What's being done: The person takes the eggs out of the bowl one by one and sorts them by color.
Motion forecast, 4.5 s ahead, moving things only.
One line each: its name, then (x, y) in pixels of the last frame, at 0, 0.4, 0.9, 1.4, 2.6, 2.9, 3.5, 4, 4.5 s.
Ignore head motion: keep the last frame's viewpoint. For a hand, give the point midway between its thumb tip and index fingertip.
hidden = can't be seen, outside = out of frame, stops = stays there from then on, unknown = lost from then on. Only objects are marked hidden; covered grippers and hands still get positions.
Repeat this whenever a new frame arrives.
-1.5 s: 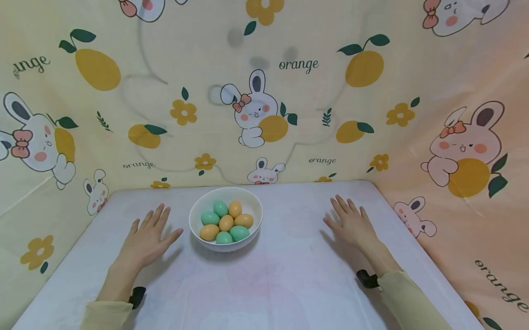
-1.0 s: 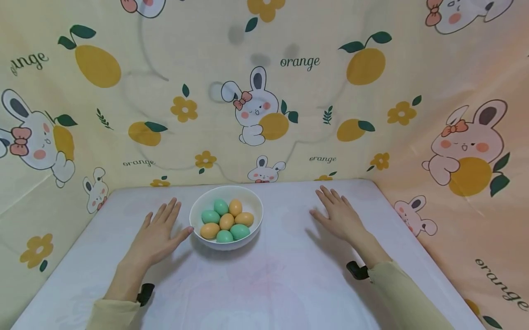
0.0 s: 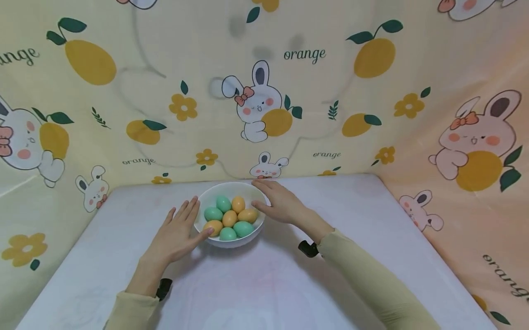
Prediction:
orange egg: (230, 218) (230, 218) (228, 219) (228, 219) (226, 217) (227, 212) (239, 203) (264, 196) (281, 195)
right hand: (257, 192) (239, 206) (233, 214) (231, 218) (230, 216) (230, 213) (243, 204) (268, 196) (286, 195)

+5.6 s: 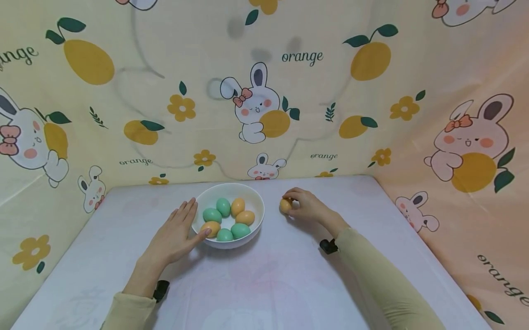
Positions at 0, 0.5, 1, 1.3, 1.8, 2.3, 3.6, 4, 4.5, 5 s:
right hand: (290, 205) (290, 205) (291, 204) (287, 197) (258, 194) (226, 210) (212, 227) (210, 227) (212, 224) (215, 219)

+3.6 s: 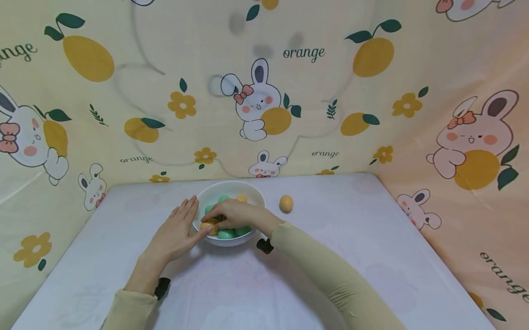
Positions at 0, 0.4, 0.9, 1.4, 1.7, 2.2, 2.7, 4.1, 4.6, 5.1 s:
orange egg: (209, 227) (208, 226) (209, 225) (211, 219) (215, 214) (230, 202) (254, 192) (304, 191) (305, 198) (302, 203)
right hand: (213, 225) (211, 225) (213, 222) (216, 217) (219, 212) (236, 202) (258, 192) (308, 188) (308, 194) (307, 197)

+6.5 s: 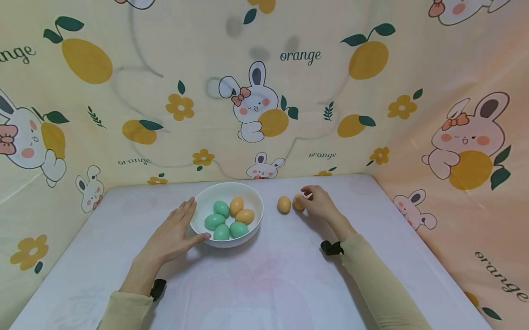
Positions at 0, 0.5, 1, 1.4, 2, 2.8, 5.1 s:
orange egg: (236, 205) (236, 205) (236, 205) (236, 205) (236, 205) (234, 205) (239, 194)
right hand: (304, 194) (294, 184) (271, 183) (255, 189) (239, 201) (235, 208) (244, 195)

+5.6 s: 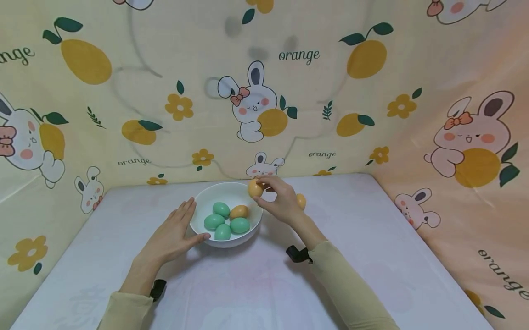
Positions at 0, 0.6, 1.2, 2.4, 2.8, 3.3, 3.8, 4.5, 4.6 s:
orange egg: (255, 189) (281, 187) (301, 188) (314, 199) stops
right hand: (261, 191) (286, 188) (306, 189) (318, 198) (316, 201) (316, 201) (315, 197) (291, 189) (286, 189)

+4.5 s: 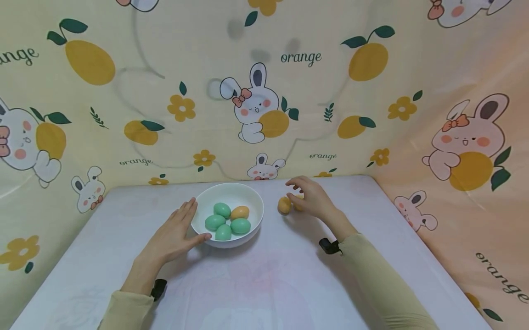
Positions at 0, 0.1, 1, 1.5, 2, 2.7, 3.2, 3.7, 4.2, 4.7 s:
orange egg: (240, 214) (240, 214) (240, 214) (240, 214) (234, 215) (233, 213) (232, 210) (231, 205) (236, 199) (255, 194)
right hand: (292, 190) (287, 191) (246, 206) (240, 211) (237, 213) (236, 212) (235, 210) (236, 205) (242, 199) (260, 194)

